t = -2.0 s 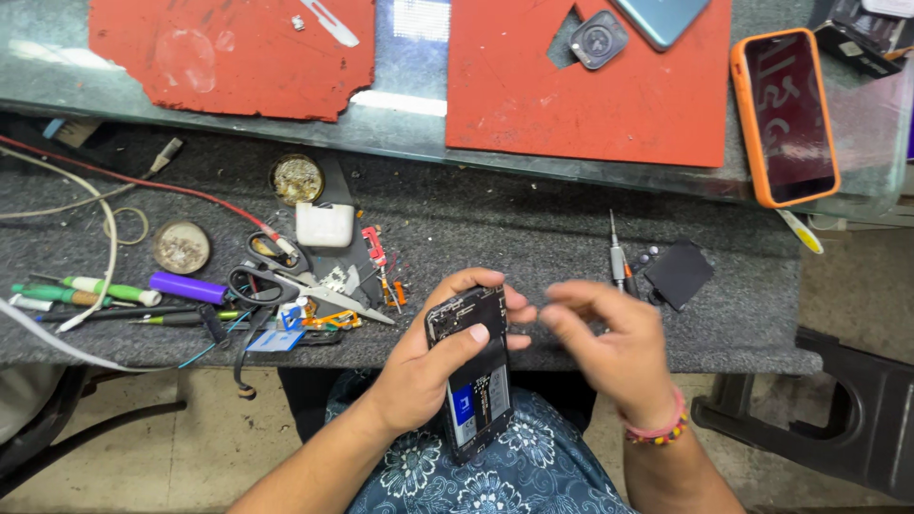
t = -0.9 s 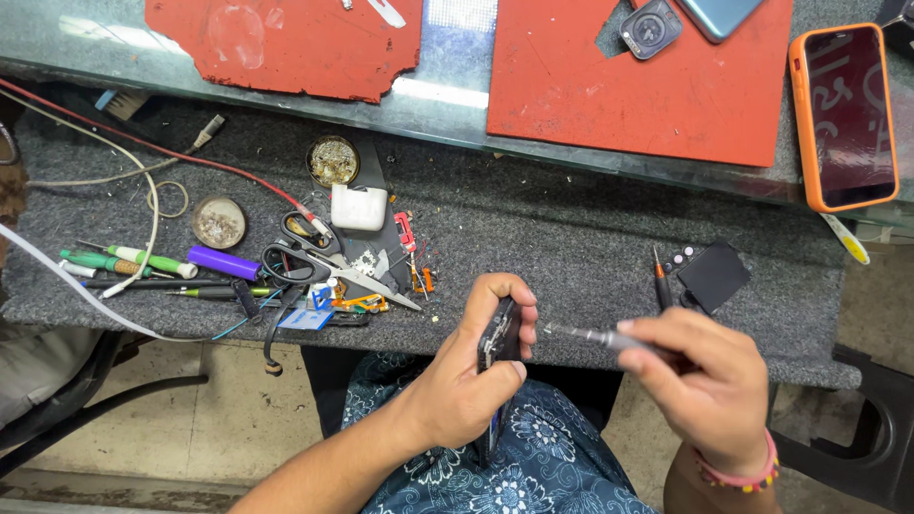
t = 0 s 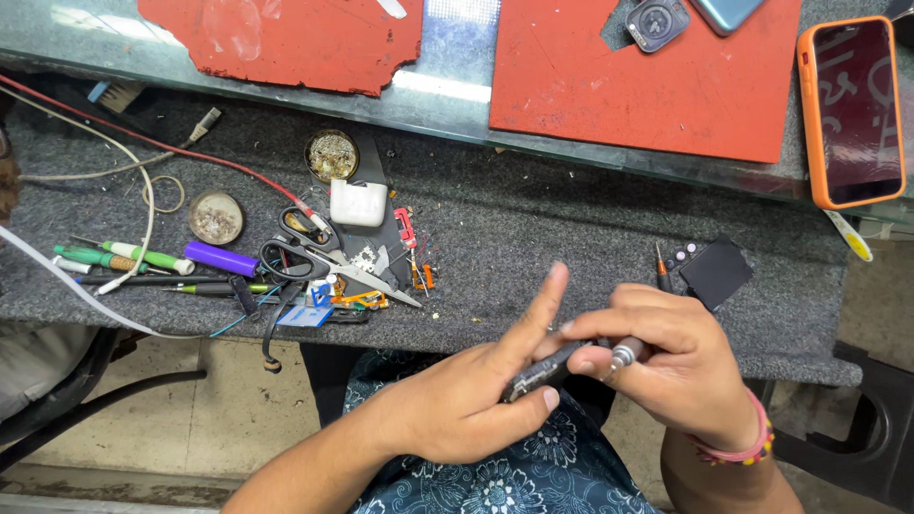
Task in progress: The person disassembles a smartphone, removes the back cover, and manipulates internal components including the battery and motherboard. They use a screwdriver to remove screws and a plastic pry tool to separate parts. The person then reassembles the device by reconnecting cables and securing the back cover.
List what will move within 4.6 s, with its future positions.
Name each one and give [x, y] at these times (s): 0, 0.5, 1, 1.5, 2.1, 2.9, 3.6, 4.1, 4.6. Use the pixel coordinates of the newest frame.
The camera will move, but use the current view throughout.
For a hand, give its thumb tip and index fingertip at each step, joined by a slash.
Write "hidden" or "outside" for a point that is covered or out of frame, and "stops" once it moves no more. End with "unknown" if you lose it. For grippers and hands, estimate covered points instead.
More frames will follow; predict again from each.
black smartphone with exposed battery: [540, 377] [528, 363] [512, 359] [510, 364] [512, 360] [510, 361] [507, 363] stops
silver screwdriver with pink cap: [628, 350] [596, 332] [635, 376] [617, 376] [625, 381] [621, 375] [618, 372] [617, 369] [603, 362]
left hand: [543, 401]/[555, 268] [536, 370]/[578, 290] [530, 355]/[563, 312] [526, 354]/[557, 315] [528, 350]/[553, 308] [524, 350]/[548, 306] [523, 350]/[544, 304] [521, 348]/[542, 305] [516, 346]/[540, 301]
right hand: [575, 364]/[575, 332] [572, 354]/[573, 307] [616, 388]/[636, 353] [595, 390]/[615, 354] [615, 398]/[620, 384] [594, 394]/[628, 358] [586, 388]/[613, 352] [589, 387]/[609, 360] [579, 389]/[600, 353]

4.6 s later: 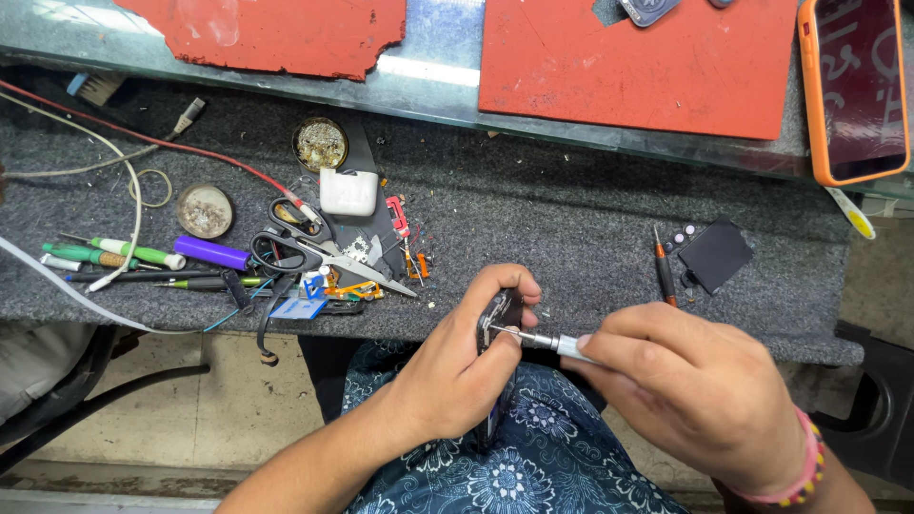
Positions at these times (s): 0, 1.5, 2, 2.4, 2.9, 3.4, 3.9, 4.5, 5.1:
black smartphone with exposed battery: [497, 360] [502, 364] [512, 372] [523, 376] [487, 348] [397, 308] [403, 317] [448, 329] [449, 329]
silver screwdriver with pink cap: [594, 353] [585, 316] [596, 334] [614, 352] [574, 274] [644, 279] [632, 268] [627, 276] [792, 140]
left hand: [509, 337]/[533, 291] [514, 340]/[505, 318] [526, 377]/[518, 344] [539, 392]/[532, 357] [494, 322]/[499, 296] [381, 275]/[380, 240] [394, 284]/[389, 255] [447, 294]/[449, 269] [452, 294]/[454, 270]
right hand: [572, 380]/[592, 343] [539, 349]/[551, 333] [551, 367]/[557, 344] [566, 364]/[559, 343] [577, 281]/[555, 257] [650, 283]/[632, 243] [615, 275]/[595, 260] [644, 275]/[622, 260] [786, 131]/[797, 128]

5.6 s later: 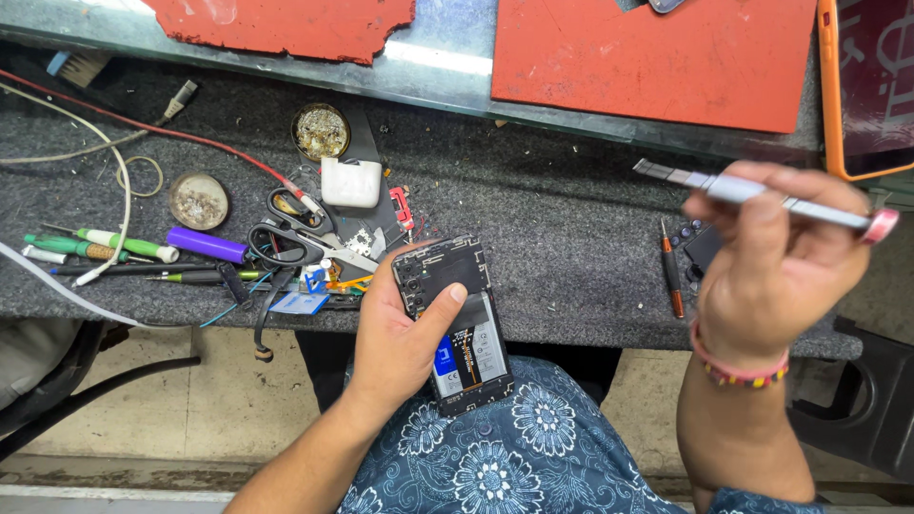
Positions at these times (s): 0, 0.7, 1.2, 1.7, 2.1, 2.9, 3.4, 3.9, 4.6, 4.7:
silver screwdriver with pink cap: [764, 197] [581, 299] [577, 302] [580, 304] [571, 315] [562, 313] [555, 300] [549, 306] [551, 300] [553, 292]
left hand: [460, 287]/[438, 241] [482, 310]/[486, 288] [487, 311]/[487, 299] [487, 314]/[486, 282] [478, 295]/[483, 272] stops
right hand: [760, 197]/[772, 180] [579, 307]/[582, 283] [571, 311]/[574, 287] [575, 312]/[580, 289] [556, 320]/[566, 305] [551, 329]/[577, 321] [536, 319]/[556, 290] [555, 326]/[580, 326] [530, 316]/[556, 295] [525, 313]/[558, 289]

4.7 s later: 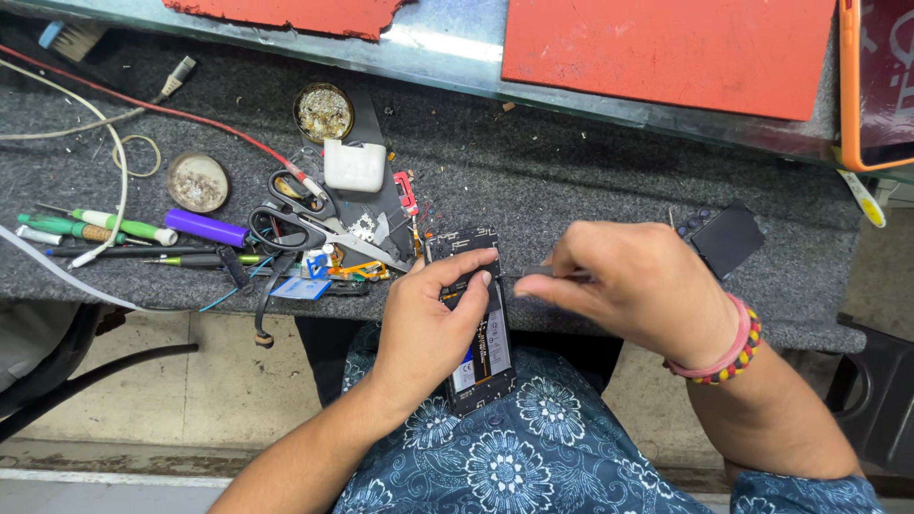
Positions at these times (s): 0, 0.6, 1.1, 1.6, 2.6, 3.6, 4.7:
black smartphone with exposed battery: [471, 320] [469, 319] [468, 321] [471, 323] [470, 323] [470, 324] [495, 312]
silver screwdriver with pink cap: [560, 280] [559, 300] [556, 278] [560, 281] [563, 265] [568, 273] [591, 218]
left hand: [485, 275]/[494, 255] [485, 276]/[490, 251] [483, 276]/[489, 247] [484, 278]/[492, 251] [484, 280]/[491, 249] [482, 282]/[489, 255] [467, 268]/[477, 213]
right hand: [531, 300]/[565, 276] [578, 312]/[600, 318] [533, 308]/[589, 286] [541, 303]/[574, 280] [538, 291]/[565, 260] [537, 296]/[561, 268] [558, 224]/[546, 227]

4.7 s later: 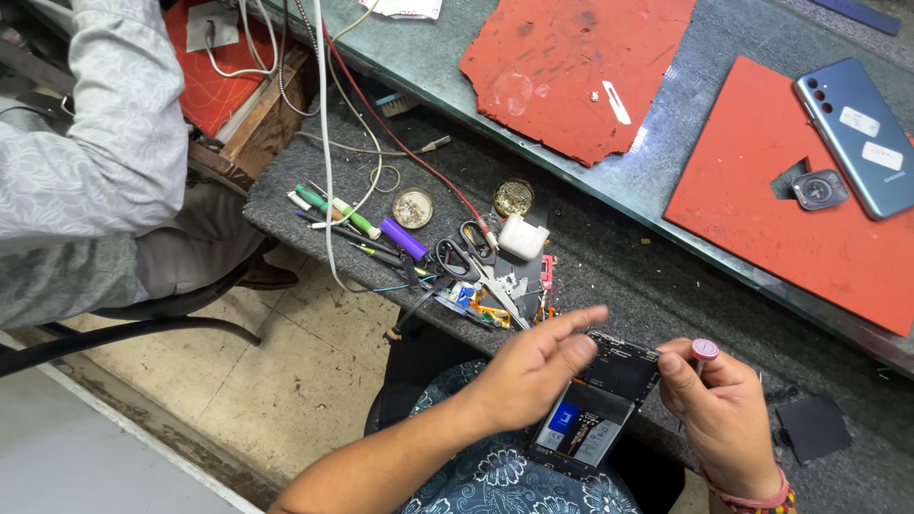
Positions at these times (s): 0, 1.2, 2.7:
black smartphone with exposed battery: [594, 405] [598, 413] [657, 325]
silver screwdriver with pink cap: [700, 363] [697, 378] [727, 389]
left hand: [595, 353]/[610, 318] [578, 383]/[603, 352] [559, 334]/[574, 295]
right hand: [668, 356]/[655, 356] [676, 378]/[653, 379] [741, 343]/[715, 344]

